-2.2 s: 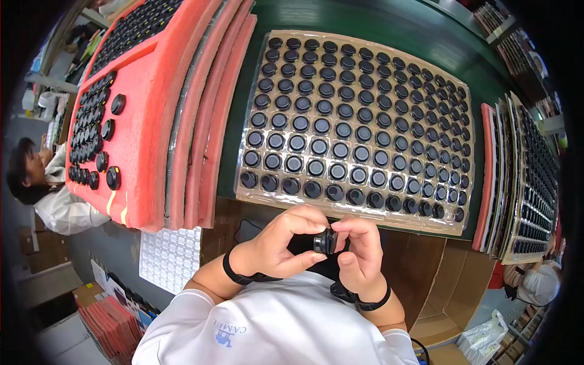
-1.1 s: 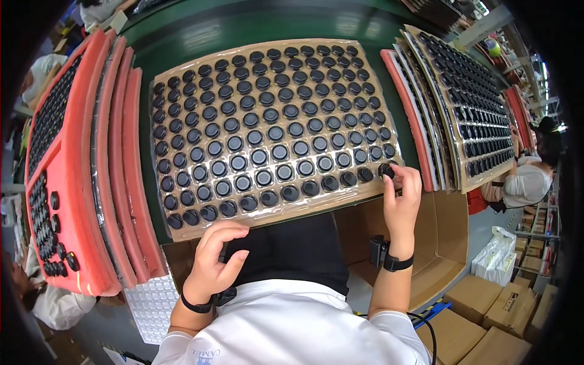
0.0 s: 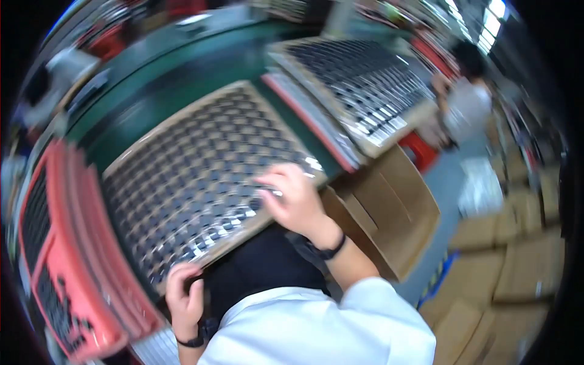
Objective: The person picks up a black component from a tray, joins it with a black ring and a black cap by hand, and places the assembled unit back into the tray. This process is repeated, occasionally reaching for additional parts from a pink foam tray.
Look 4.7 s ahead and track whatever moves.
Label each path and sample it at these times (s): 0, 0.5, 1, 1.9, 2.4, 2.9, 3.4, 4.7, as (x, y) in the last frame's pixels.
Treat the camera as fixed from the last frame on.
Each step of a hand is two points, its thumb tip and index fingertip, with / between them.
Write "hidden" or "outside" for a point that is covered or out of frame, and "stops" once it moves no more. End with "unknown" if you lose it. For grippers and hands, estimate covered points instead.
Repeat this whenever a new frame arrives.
left hand: (199, 281)/(197, 272) (182, 320)/(170, 313) (120, 348)/(110, 340) (91, 324)/(84, 319) unknown
right hand: (265, 194)/(262, 181) (262, 191)/(254, 187) (268, 187)/(263, 185) (270, 156)/(264, 150) (138, 37)/(127, 27) outside outside (166, 2)/outside

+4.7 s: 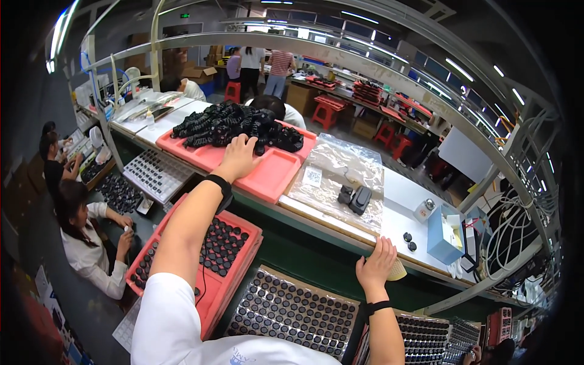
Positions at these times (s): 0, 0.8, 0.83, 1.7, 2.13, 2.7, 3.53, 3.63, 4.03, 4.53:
short stack of black caps: hidden hidden hidden hidden hidden hidden hidden hidden (246, 124) (236, 132)
left hand: (258, 158)/(254, 139) (254, 157)/(250, 141) (253, 157)/(250, 141) (274, 155)/(278, 145) (248, 121)/(248, 113) (240, 115)/(249, 107) (253, 132)/(253, 124) (252, 136)/(250, 128) (250, 128)/(246, 125) (234, 111)/(240, 120)

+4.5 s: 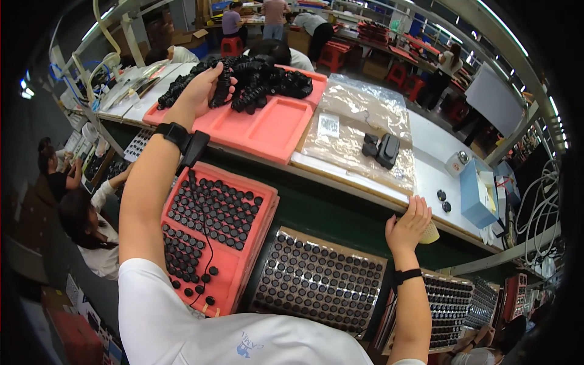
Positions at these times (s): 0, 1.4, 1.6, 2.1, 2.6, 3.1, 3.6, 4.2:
short stack of black caps: (222, 87) (225, 262) (227, 263) (224, 274) stops
long stack of black caps: hidden hidden hidden hidden hidden hidden (230, 101) (213, 110)
left hand: (220, 63)/(229, 72) (227, 263)/(218, 259) (228, 267)/(218, 259) (217, 250)/(210, 243) (248, 119)/(242, 110) (259, 97)/(256, 86) (239, 85)/(242, 85) (207, 79)/(214, 88)

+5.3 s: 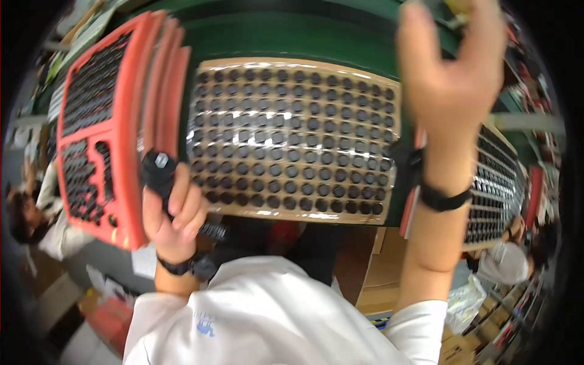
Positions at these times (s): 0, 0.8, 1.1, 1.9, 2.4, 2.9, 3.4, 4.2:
long stack of black caps: (173, 193) (188, 268) (197, 239) (189, 226) (178, 288) (85, 228) (91, 213) (97, 212)
left hand: (139, 196)/(169, 165) (178, 269)/(186, 248) (186, 239)/(195, 229) (186, 215)/(192, 217) (186, 294)/(170, 272) (77, 228)/(72, 205) (82, 217)/(76, 188) (114, 229)/(85, 205)

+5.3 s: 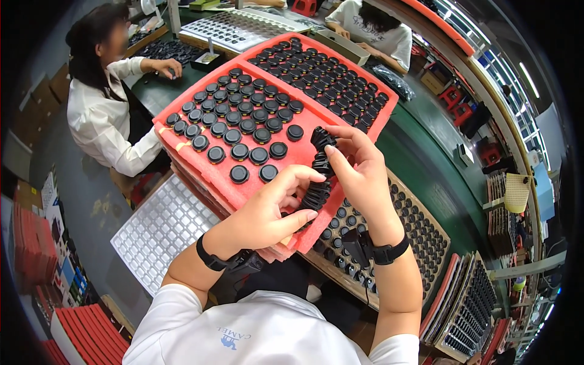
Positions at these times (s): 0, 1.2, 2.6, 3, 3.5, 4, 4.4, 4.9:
long stack of black caps: (318, 175) (323, 215) (319, 225) (331, 308) (336, 317) (349, 306) (367, 300) (357, 295)
black cap with white logo: hidden hidden hidden hidden hidden (361, 310) (378, 309) hidden
left hand: (313, 219)/(320, 182) (315, 234)/(323, 202) (340, 248)/(327, 203) (321, 322)/(329, 295) (324, 328)/(337, 316) (349, 314)/(347, 309) (368, 300)/(364, 308) (359, 308)/(356, 305)
right hand: (330, 150)/(328, 133) (349, 211)/(351, 184) (332, 251)/(343, 223) (339, 318)/(348, 305) (341, 325)/(350, 313) (359, 315)/(367, 304) (384, 312)/(379, 302) (413, 318)/(418, 314)

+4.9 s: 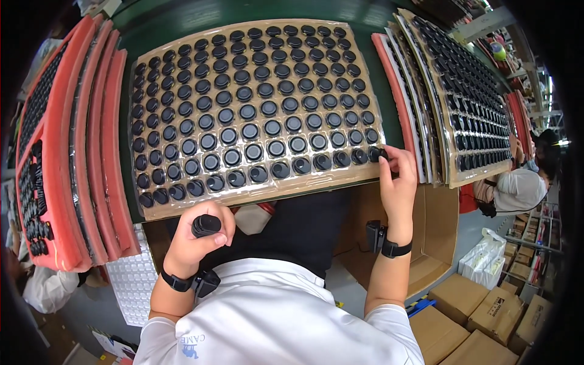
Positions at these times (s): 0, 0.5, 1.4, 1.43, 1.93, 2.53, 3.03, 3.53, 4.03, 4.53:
round black component: (384, 153) (319, 204) (189, 248) (188, 247) (191, 256) (196, 256) (185, 258) (194, 254) (361, 165) (378, 154)
long stack of black caps: (205, 225) (211, 224) (173, 233) (174, 233) (184, 251) (187, 253) (180, 252) (185, 247) (176, 238) (185, 236)
black cap with white logo: hidden hidden (227, 230) (227, 231) (212, 250) (216, 249) (208, 252) (214, 248) (362, 162) (379, 152)
left hand: (223, 242)/(228, 233) (236, 240)/(240, 228) (187, 254)/(203, 227) (188, 254)/(202, 227) (211, 265)/(193, 238) (216, 269)/(195, 242) (209, 270)/(192, 242) (206, 265)/(197, 233) (158, 257)/(198, 233) (157, 238)/(204, 235)
right hand: (382, 160)/(387, 150) (325, 206)/(329, 190) (238, 208)/(217, 219) (236, 208)/(217, 219) (208, 244)/(205, 229) (218, 243)/(213, 232) (213, 264)/(210, 229) (213, 265)/(210, 236) (362, 173)/(366, 161) (382, 159)/(387, 148)

